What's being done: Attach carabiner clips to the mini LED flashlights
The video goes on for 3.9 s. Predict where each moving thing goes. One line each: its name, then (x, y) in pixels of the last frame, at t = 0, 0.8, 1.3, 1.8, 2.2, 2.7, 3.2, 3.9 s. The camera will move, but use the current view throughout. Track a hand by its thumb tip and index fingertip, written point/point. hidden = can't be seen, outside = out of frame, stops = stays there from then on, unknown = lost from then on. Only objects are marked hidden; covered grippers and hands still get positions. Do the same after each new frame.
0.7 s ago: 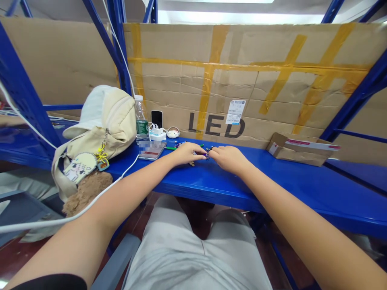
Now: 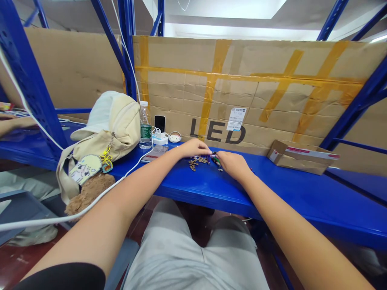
purple mini LED flashlight: (214, 155) (212, 158) (211, 160) (214, 166) (213, 165) (215, 165) (216, 171) (214, 170)
left hand: (209, 153)/(208, 154) (185, 147)/(188, 143) (208, 161)/(207, 156) (195, 172)/(196, 170) (204, 160)/(204, 158) (207, 163)/(210, 156) (193, 169)/(195, 169) (212, 168)/(212, 162)
right hand: (218, 158)/(219, 160) (223, 163)/(225, 165) (211, 164)/(211, 165) (213, 168)/(214, 168) (213, 169)/(213, 168) (215, 169)/(215, 169) (215, 174)/(215, 173) (215, 175)/(214, 174)

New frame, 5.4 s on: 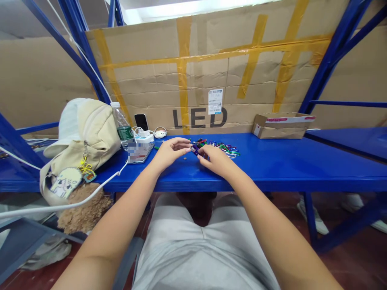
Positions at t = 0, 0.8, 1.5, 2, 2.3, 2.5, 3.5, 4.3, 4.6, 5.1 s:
purple mini LED flashlight: (197, 151) (220, 146) (217, 147) (219, 150) (217, 150) (220, 146) (221, 146) (206, 154) stops
left hand: (192, 150)/(190, 142) (221, 135)/(222, 134) (215, 141)/(216, 138) (204, 146)/(206, 146) (197, 152)/(201, 153) (198, 153)/(201, 153) (211, 144)/(216, 138) (201, 155)/(200, 151) stops
right hand: (198, 157)/(197, 157) (221, 147)/(219, 147) (217, 150)/(216, 150) (216, 153)/(214, 151) (215, 154)/(215, 152) (218, 151)/(219, 150) (221, 151)/(221, 149) (210, 159)/(205, 154) (210, 158)/(204, 153) (211, 156)/(207, 153)

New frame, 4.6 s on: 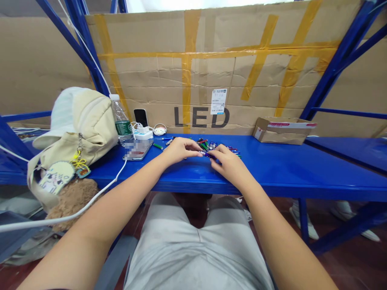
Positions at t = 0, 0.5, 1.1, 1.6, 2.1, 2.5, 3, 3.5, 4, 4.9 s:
right hand: (211, 159)/(206, 153) (213, 157)/(209, 154) (211, 157)/(210, 154) (213, 152)/(219, 164) (213, 152)/(216, 162) (213, 152)/(214, 160) (214, 153)/(213, 156) (216, 146)/(216, 161) (209, 154)/(218, 167) (210, 154)/(219, 169)

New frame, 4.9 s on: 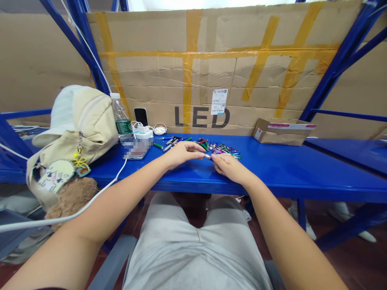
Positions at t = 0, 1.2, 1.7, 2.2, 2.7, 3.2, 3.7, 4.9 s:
purple mini LED flashlight: (209, 156) (186, 147) hidden hidden hidden hidden hidden hidden
purple mini LED flashlight: hidden hidden hidden (187, 147) (187, 145) (187, 146) (188, 145) (205, 153)
left hand: (206, 156)/(206, 151) (183, 147)/(182, 148) (167, 142)/(168, 139) (189, 154)/(189, 150) (191, 151)/(193, 145) (192, 153)/(191, 147) (192, 152)/(192, 147) (201, 156)/(204, 152)
right hand: (211, 154)/(220, 169) (212, 155)/(210, 151) (211, 156)/(209, 154) (209, 158)/(207, 157) (209, 158)/(207, 157) (210, 159)/(207, 158) (210, 159)/(207, 158) (211, 155)/(211, 157)

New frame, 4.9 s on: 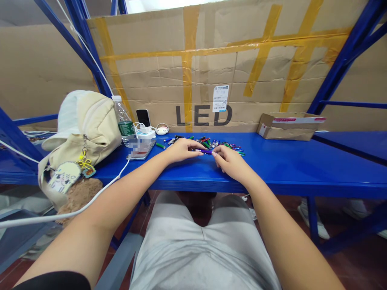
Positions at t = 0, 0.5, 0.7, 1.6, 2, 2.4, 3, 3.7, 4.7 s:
purple mini LED flashlight: (206, 151) (209, 151) (207, 153) (208, 155) (209, 151) (208, 146) (217, 147) (213, 142) (200, 147)
left hand: (203, 155)/(206, 150) (203, 153)/(206, 150) (203, 155)/(204, 155) (194, 154)/(196, 153) (191, 154)/(194, 153) (190, 154)/(196, 153) (196, 155)/(198, 154) (185, 149)/(187, 148) (197, 148)/(201, 145)
right hand: (213, 153)/(213, 156) (212, 152)/(212, 158) (209, 153)/(206, 156) (205, 157)/(204, 156) (206, 155)/(204, 155) (203, 146)/(207, 149) (211, 131)/(217, 141) (209, 135)/(210, 139) (201, 151)/(197, 148)

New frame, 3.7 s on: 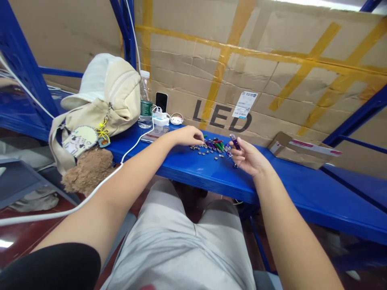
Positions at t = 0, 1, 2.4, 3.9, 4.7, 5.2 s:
purple mini LED flashlight: (236, 145) (220, 147) (217, 153) (226, 150) (219, 148) (222, 147)
left hand: (202, 144)/(203, 144) (217, 147)/(221, 145) (215, 154)/(218, 152) (218, 161)/(221, 163) (221, 146)/(219, 145) (208, 154)/(210, 153)
right hand: (236, 137)/(233, 142) (219, 151)/(215, 147) (217, 155)/(214, 152) (225, 150)/(224, 146) (220, 152)/(217, 148) (223, 149)/(219, 145)

